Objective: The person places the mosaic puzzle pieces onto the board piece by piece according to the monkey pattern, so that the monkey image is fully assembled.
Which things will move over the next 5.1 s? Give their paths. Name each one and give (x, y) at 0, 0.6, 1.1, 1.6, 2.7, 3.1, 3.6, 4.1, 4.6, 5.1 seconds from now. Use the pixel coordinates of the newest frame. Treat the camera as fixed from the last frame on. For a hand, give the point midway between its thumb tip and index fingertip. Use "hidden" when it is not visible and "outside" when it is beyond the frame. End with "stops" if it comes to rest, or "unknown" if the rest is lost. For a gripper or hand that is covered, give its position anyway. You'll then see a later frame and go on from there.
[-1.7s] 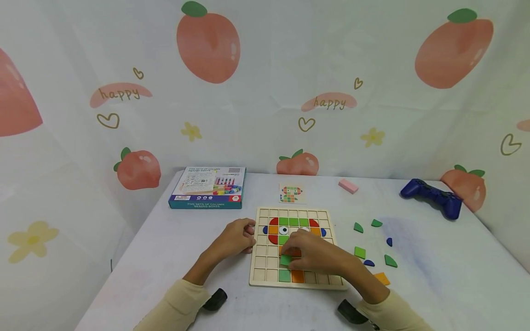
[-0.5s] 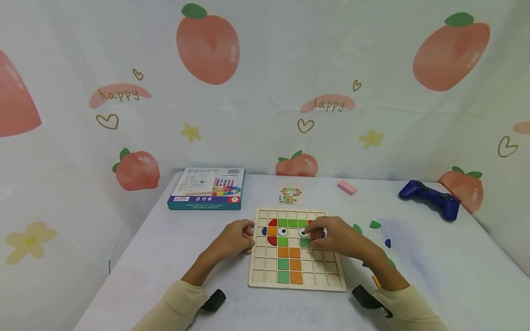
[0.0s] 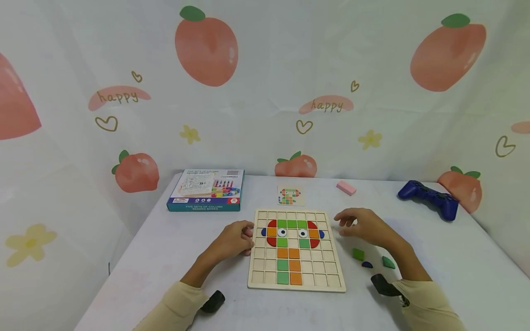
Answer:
green quarter-circle tile: (356, 228) (356, 228) (355, 229) (352, 229) (312, 251) (307, 261) (305, 264) stops
right hand: (335, 229) (353, 230) (354, 231) (352, 232) (310, 255) (303, 266) (301, 270) (303, 270) (319, 257) (339, 250)

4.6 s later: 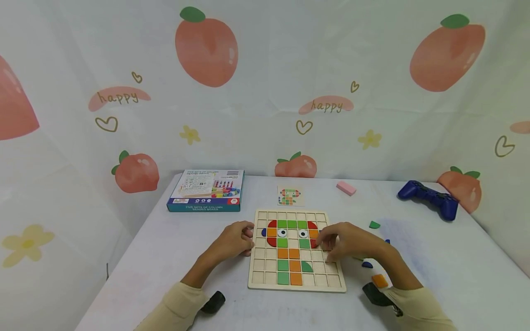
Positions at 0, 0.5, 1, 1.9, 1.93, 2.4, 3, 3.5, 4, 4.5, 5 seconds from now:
lime green square tile: (359, 258) (359, 258) (357, 253) (355, 244) (355, 244) (339, 238) (311, 245) (292, 253) (275, 259) (270, 262) (270, 263)
right hand: (319, 257) (339, 250) (349, 250) (352, 248) (352, 247) (337, 242) (309, 248) (288, 258) (271, 265) (265, 268) (265, 267)

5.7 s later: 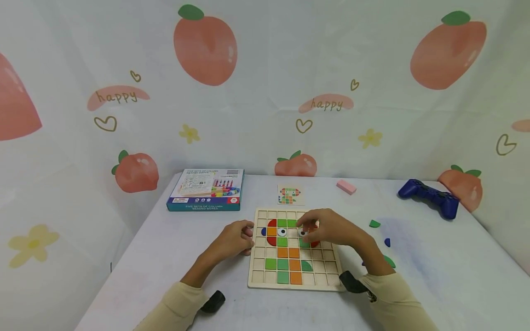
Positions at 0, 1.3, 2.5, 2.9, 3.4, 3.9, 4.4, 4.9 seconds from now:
green quarter-circle tile: (374, 223) (373, 223) (373, 225) (373, 226) (370, 227) (357, 222) (326, 225) (301, 234)
right hand: (298, 235) (369, 223) (376, 230) (376, 228) (371, 229) (357, 226) (325, 227) (298, 237)

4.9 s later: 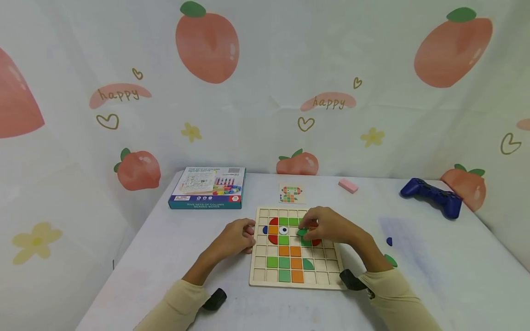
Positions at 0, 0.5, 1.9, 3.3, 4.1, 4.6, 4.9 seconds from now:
green quarter-circle tile: (302, 233) (280, 243) (272, 251) stops
orange square tile: (382, 279) (382, 279) (382, 279) (382, 279) (382, 279) (369, 275) (350, 270)
right hand: (300, 236) (277, 248) (282, 250) (367, 274) (380, 285) (366, 281) (346, 277)

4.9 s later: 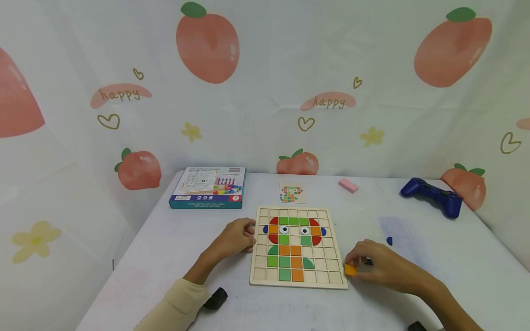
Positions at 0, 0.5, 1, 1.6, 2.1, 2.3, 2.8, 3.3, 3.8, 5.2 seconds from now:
orange square tile: (350, 269) (316, 265) (289, 265) (273, 270) stops
right hand: (346, 276) (311, 272) (284, 269) (267, 276) (268, 279) (268, 277) (290, 250) (324, 245) (354, 254) (393, 261)

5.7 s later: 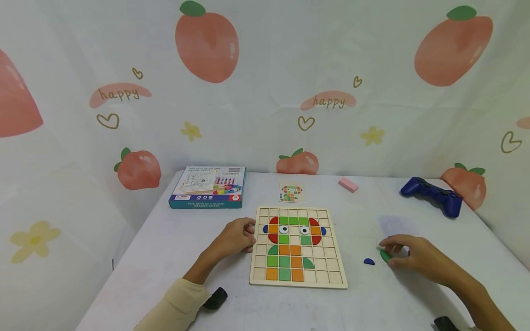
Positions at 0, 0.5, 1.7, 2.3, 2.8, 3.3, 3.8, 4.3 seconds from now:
green quarter-circle tile: (385, 256) (381, 254) (306, 254) (278, 262) (262, 270) stops
right hand: (383, 256) (380, 257) (302, 257) (272, 267) (256, 276) (254, 278) (256, 277) (271, 265)

